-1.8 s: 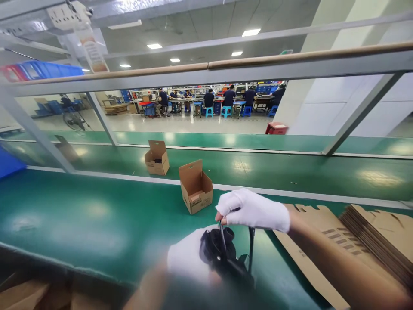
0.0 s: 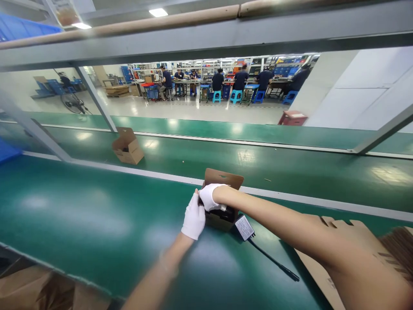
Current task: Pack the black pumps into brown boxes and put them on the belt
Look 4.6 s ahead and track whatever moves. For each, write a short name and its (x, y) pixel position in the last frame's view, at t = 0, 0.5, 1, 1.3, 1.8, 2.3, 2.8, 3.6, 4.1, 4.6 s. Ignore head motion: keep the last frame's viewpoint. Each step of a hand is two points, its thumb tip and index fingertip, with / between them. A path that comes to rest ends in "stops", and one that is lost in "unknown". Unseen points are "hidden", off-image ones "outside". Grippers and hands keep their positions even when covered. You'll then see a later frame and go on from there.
black pump with cable and adapter: (216, 207) (213, 220) (224, 222) (224, 228) (216, 220) (212, 217) (220, 207) (229, 195) (235, 157) (193, 162)
brown cardboard box: (221, 202) (215, 210) (215, 210) (215, 210) (214, 207) (222, 207) (225, 203) (232, 192) (235, 155) (193, 159)
brown cardboard box: (342, 258) (342, 258) (342, 258) (342, 258) (342, 258) (342, 258) (342, 258) (342, 258) (378, 296) (377, 292)
left hand: (200, 205)/(197, 190) (196, 219)/(190, 201) (229, 227)/(223, 208) (229, 235)/(221, 210) (227, 235)/(223, 224) (207, 235)/(196, 202) (216, 227)/(211, 195) (220, 223)/(216, 191) (220, 171)/(211, 160) (226, 192)/(220, 182)
right hand: (208, 209)/(209, 207) (237, 203)/(234, 206) (270, 291)/(258, 276) (262, 224)/(251, 224) (226, 209)/(222, 204) (236, 215)/(227, 213) (240, 206)/(232, 202) (243, 216)/(230, 205) (327, 221)/(327, 222) (344, 219)/(352, 225)

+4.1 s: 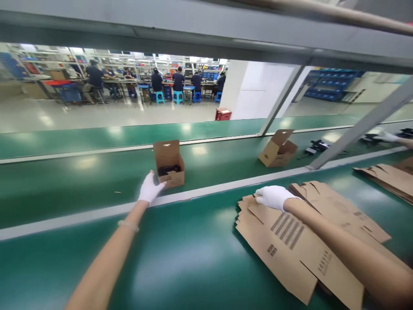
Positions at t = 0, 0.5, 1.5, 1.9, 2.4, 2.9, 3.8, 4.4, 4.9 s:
black pump with cable and adapter: (169, 171) (36, 243) stops
brown cardboard box: (170, 166) outside stops
brown cardboard box: (292, 245) (290, 243) outside outside outside outside outside outside outside
left hand: (166, 182)/(155, 171) (173, 208)/(166, 197) (157, 251)/(153, 241) (160, 302)/outside outside/(191, 307) outside unknown
right hand: (256, 199)/(257, 198) (265, 194)/(269, 196) outside/(233, 305) outside outside (245, 298)/(228, 270) outside outside outside

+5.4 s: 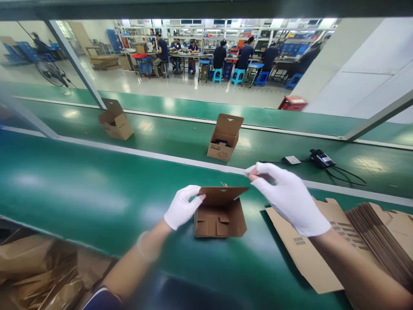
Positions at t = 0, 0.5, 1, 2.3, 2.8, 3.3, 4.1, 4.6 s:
brown cardboard box: (219, 214) (218, 213) (216, 214) (195, 181) stops
black pump with cable and adapter: (321, 159) (321, 159) (321, 159) (266, 147) (257, 155) (234, 222) (225, 281) (190, 229)
left hand: (205, 196)/(209, 193) (203, 251)/(190, 196) (204, 245)/(194, 196) unknown
right hand: (252, 180)/(251, 183) (202, 224)/(213, 230) unknown

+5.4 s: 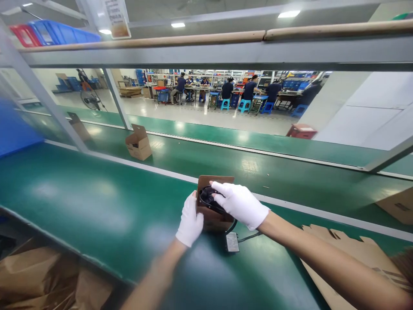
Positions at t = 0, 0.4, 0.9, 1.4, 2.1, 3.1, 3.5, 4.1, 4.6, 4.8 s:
brown cardboard box: (215, 207) (221, 204) (222, 209) (222, 209) (222, 209) (223, 209) (224, 210) (226, 211) (229, 214) (230, 214)
black pump with cable and adapter: (213, 199) (213, 213) (215, 218) (225, 222) (226, 225) (215, 214) (214, 215) (217, 220) (222, 221) (221, 223)
left hand: (198, 212)/(195, 192) (202, 217)/(201, 197) (202, 217)/(199, 199) (219, 226)/(228, 212) (230, 234)/(227, 215) (212, 223)/(205, 191) (216, 229)/(207, 192) (216, 237)/(208, 196) (218, 239)/(211, 199) (219, 241)/(212, 200)
right hand: (216, 194)/(211, 185) (211, 213)/(210, 212) (231, 234)/(232, 238) (260, 300)/(247, 275) (249, 196)/(252, 188) (236, 230)/(224, 221) (237, 232)/(221, 218) (221, 216)/(226, 215) (231, 216)/(231, 217) (229, 217)/(227, 216)

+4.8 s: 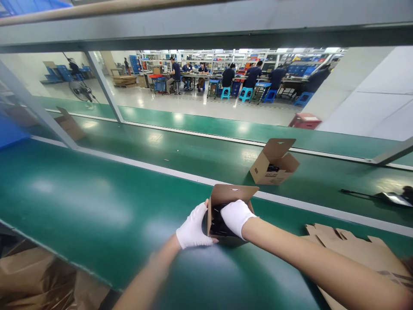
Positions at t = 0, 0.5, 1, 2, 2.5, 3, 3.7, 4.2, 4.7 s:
brown cardboard box: (229, 215) (198, 170) (164, 145) stops
black pump with cable and adapter: (219, 222) (196, 174) (168, 146) (168, 146) (168, 146) hidden hidden hidden hidden
brown cardboard box: (355, 265) (355, 265) (389, 307) (249, 244) (278, 279) (270, 308) outside outside (228, 266)
left hand: (216, 246)/(210, 201) (199, 183)/(194, 166) (185, 169)/(172, 162) (234, 222)/(228, 220) (241, 283)/(243, 245) outside/(248, 300) outside/(249, 260) outside/(259, 281) (191, 197)/(202, 205)
right hand: (227, 219)/(226, 218) (318, 223)/(311, 219) (352, 239)/(361, 246) unknown

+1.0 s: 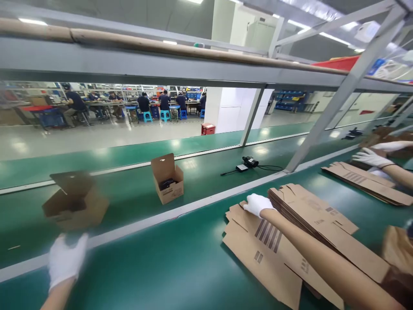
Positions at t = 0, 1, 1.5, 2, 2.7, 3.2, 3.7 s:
brown cardboard box: (271, 245) outside outside outside outside outside outside
left hand: (91, 231)/(66, 233) (137, 294)/(142, 285) outside unknown

